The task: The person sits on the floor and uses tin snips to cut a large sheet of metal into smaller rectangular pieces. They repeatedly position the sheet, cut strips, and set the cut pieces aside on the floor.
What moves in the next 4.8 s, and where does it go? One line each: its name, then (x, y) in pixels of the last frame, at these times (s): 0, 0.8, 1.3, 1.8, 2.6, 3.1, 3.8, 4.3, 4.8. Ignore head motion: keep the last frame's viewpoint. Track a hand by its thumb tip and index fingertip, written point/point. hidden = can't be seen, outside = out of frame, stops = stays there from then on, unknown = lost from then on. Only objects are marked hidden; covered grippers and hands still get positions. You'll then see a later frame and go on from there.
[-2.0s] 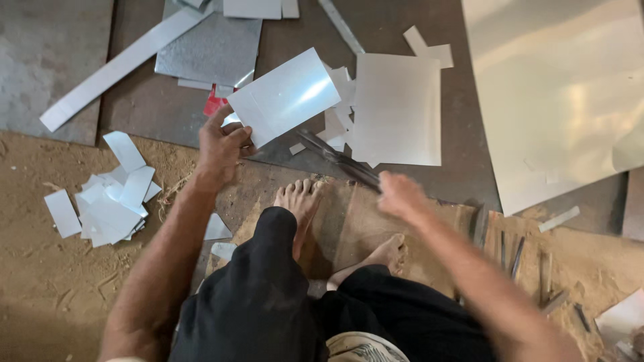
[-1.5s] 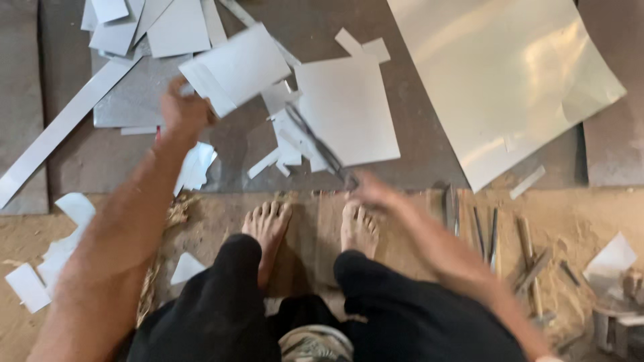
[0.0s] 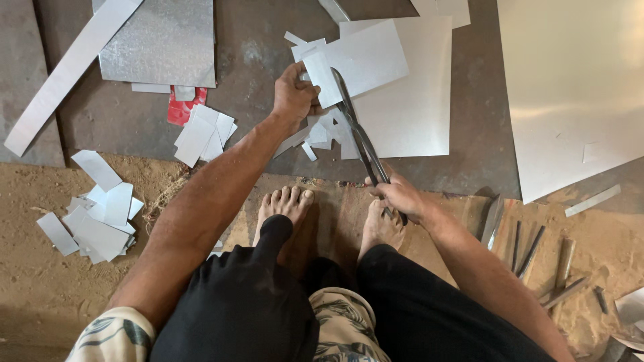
long black tin snips: (363, 141) (372, 140) (381, 145) (390, 135) (387, 148) (375, 149) (377, 157) (351, 169) (351, 169)
rectangular silver metal sheet: (358, 61) (357, 62) (351, 67) (366, 87) (372, 83) (372, 83) (372, 83) (365, 89) (365, 119)
small metal template strip: (322, 77) (321, 79) (313, 81) (327, 94) (314, 103) (317, 110) (242, 126) (187, 129) (197, 101)
left hand: (318, 88)/(313, 67) (318, 92)/(308, 75) (310, 92)/(303, 76) (324, 106)/(316, 89) (300, 102)/(315, 88) (303, 111)/(315, 99) (235, 128)/(234, 117) (192, 139)/(176, 119) (204, 106)/(203, 109)
right hand: (372, 186)/(368, 177) (370, 195)/(368, 171) (361, 208)/(363, 195) (355, 169)/(357, 165) (374, 204)/(371, 174) (373, 203)/(365, 191) (364, 170)/(383, 154) (378, 101)/(398, 81) (393, 127)/(390, 118)

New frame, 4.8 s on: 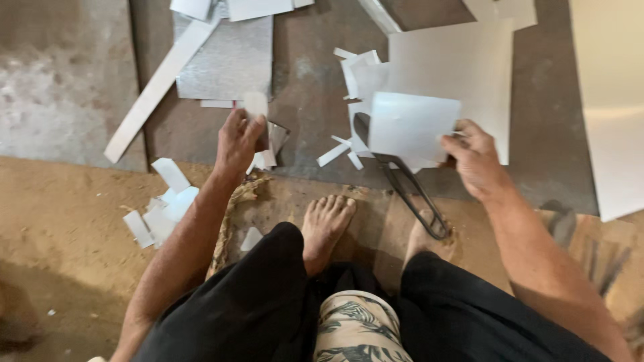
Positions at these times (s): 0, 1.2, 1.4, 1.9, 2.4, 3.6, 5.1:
long black tin snips: (401, 179) (401, 179) (401, 179) (386, 173) (382, 162) (385, 161) (386, 155)
rectangular silver metal sheet: (414, 129) (388, 145) (372, 123) (342, 63) (369, 92) (376, 102) (389, 122)
small metal template strip: (256, 116) (356, 142) (344, 123) (319, 76) (345, 106) (353, 119) (359, 135)
left hand: (262, 120)/(260, 122) (346, 145)/(348, 122) (332, 127)/(331, 101) (316, 78)/(309, 58) (340, 109)/(335, 93) (349, 123)/(346, 109) (352, 139)/(342, 115)
right hand: (443, 136)/(441, 127) (414, 154)/(412, 145) (405, 187)/(426, 171) (418, 222)/(421, 228) (412, 219)/(404, 200) (405, 212)/(401, 194) (397, 213)/(404, 207)

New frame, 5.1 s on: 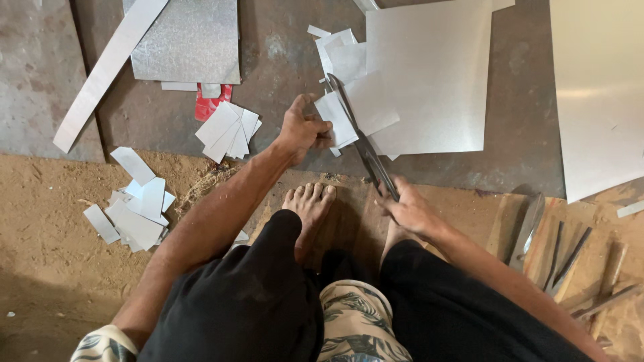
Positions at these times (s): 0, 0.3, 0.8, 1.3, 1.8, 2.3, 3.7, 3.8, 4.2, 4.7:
long black tin snips: (362, 144) (361, 144) (361, 141) (353, 140) (352, 140) (397, 209) (397, 209) (397, 209) (397, 209) (388, 186)
rectangular silver metal sheet: (366, 106) (365, 104) (364, 100) (364, 100) (364, 100) (364, 100) (390, 159) (392, 156) (383, 141) (363, 146)
small metal template strip: (336, 120) (334, 120) (288, 76) (309, 101) (311, 102) (228, 113) (372, 151) (382, 152) (376, 138) (328, 103)
left hand: (328, 124)/(318, 98) (328, 115)/(321, 101) (281, 85)/(271, 83) (303, 113)/(295, 110) (305, 112)/(299, 110) (231, 110)/(231, 105) (372, 145)/(379, 125) (373, 144)/(380, 127) (369, 139)/(373, 108) (352, 148)/(364, 114)
right hand: (375, 199)/(382, 193) (372, 186)/(375, 182) (380, 198)/(386, 197) (382, 209)/(381, 203) (372, 189)/(374, 181) (375, 179)/(395, 164) (412, 137)/(404, 120) (411, 131)/(410, 107) (372, 175)/(396, 113) (381, 188)/(389, 127)

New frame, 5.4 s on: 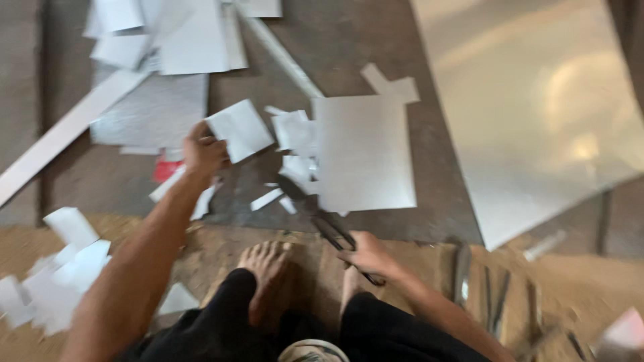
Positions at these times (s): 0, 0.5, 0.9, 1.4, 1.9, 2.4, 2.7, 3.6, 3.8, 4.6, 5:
long black tin snips: (326, 224) (330, 198) (306, 217) (300, 211) (298, 207) (305, 215) (300, 206) (309, 218) stops
rectangular silver metal sheet: (240, 131) (245, 120) (237, 123) (271, 150) (270, 154) (282, 166) (290, 165) stops
small metal template strip: (227, 137) (234, 129) (226, 130) (260, 156) (260, 161) (272, 172) (276, 173) (268, 180) (269, 182) (267, 182) (272, 193)
left hand: (226, 140)/(220, 121) (232, 133)/(222, 111) (227, 134)/(212, 111) (257, 161)/(246, 140) (257, 164)/(248, 147) (266, 177)/(258, 159) (272, 179)/(264, 162) (256, 178)/(269, 165) (258, 180)/(273, 167) (259, 179)/(272, 166) (262, 188)/(277, 175)
right hand: (341, 258)/(341, 244) (351, 246)/(352, 237) (336, 266)/(343, 261) (339, 260)/(330, 238) (326, 250)/(330, 251) (332, 262)/(327, 250) (322, 244)/(323, 241) (340, 271)/(330, 259) (340, 270)/(333, 260) (330, 254)/(337, 262) (335, 264)/(331, 257)

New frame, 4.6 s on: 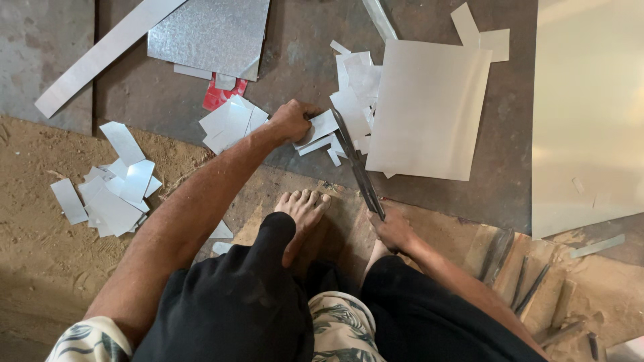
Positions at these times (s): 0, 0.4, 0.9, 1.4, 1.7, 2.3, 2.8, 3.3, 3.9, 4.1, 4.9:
long black tin snips: (358, 171) (362, 174) (359, 181) (334, 204) (334, 204) (334, 204) (345, 192) (352, 184) (333, 137) (319, 126) (319, 125)
rectangular silver metal sheet: (350, 113) (350, 113) (350, 113) (350, 113) (348, 114) (328, 136) (333, 136) (288, 99) (277, 56) (290, 60) (293, 57)
small metal template strip: (318, 128) (321, 140) (302, 121) (224, 101) (223, 105) (314, 135) (329, 136) (285, 99) (274, 57) (287, 62) (291, 58)
left hand: (310, 124)/(325, 111) (312, 134)/(329, 123) (296, 134)/(295, 123) (222, 110)/(218, 99) (236, 121)/(207, 86) (307, 140)/(308, 124) (319, 145)/(318, 114) (283, 108)/(277, 79) (273, 65)/(261, 37) (284, 68)/(275, 44) (286, 64)/(280, 48)
right hand: (368, 213)/(374, 222) (372, 224)/(368, 216) (386, 231)/(398, 220) (360, 133)/(372, 113) (349, 107)/(356, 90) (350, 128)/(351, 111) (342, 166)/(332, 125) (378, 225)/(395, 207) (360, 188)/(358, 174) (352, 184)/(342, 158) (347, 179)/(343, 144)

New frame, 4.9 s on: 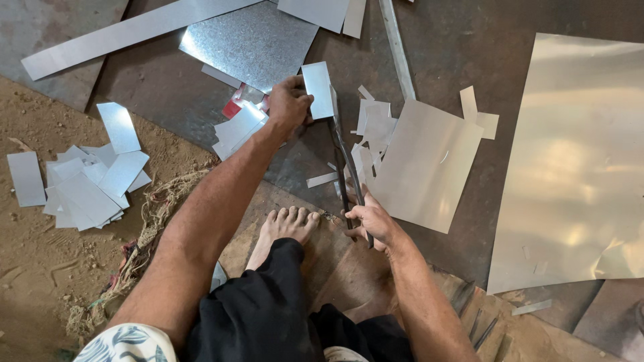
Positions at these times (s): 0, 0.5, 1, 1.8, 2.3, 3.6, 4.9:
long black tin snips: (344, 161) (345, 164) (343, 168) (341, 155) (344, 170) (359, 189) (357, 189)
rectangular silver metal sheet: (319, 90) (320, 95) (320, 99) (322, 111) (322, 119) (310, 119) (329, 134)
small metal template strip: (317, 90) (318, 96) (318, 100) (321, 111) (322, 119) (310, 119) (328, 134)
left hand: (312, 95)/(308, 78) (314, 101)/(313, 86) (314, 104)/(313, 90) (320, 113)/(318, 99) (321, 120)/(318, 104) (296, 111)/(310, 105) (313, 131)/(329, 123)
right hand: (349, 213)/(348, 179) (344, 200)/(341, 198) (342, 206)/(340, 200) (330, 164)/(334, 165) (330, 167)/(334, 168) (356, 232)/(349, 208) (358, 235)/(354, 218)

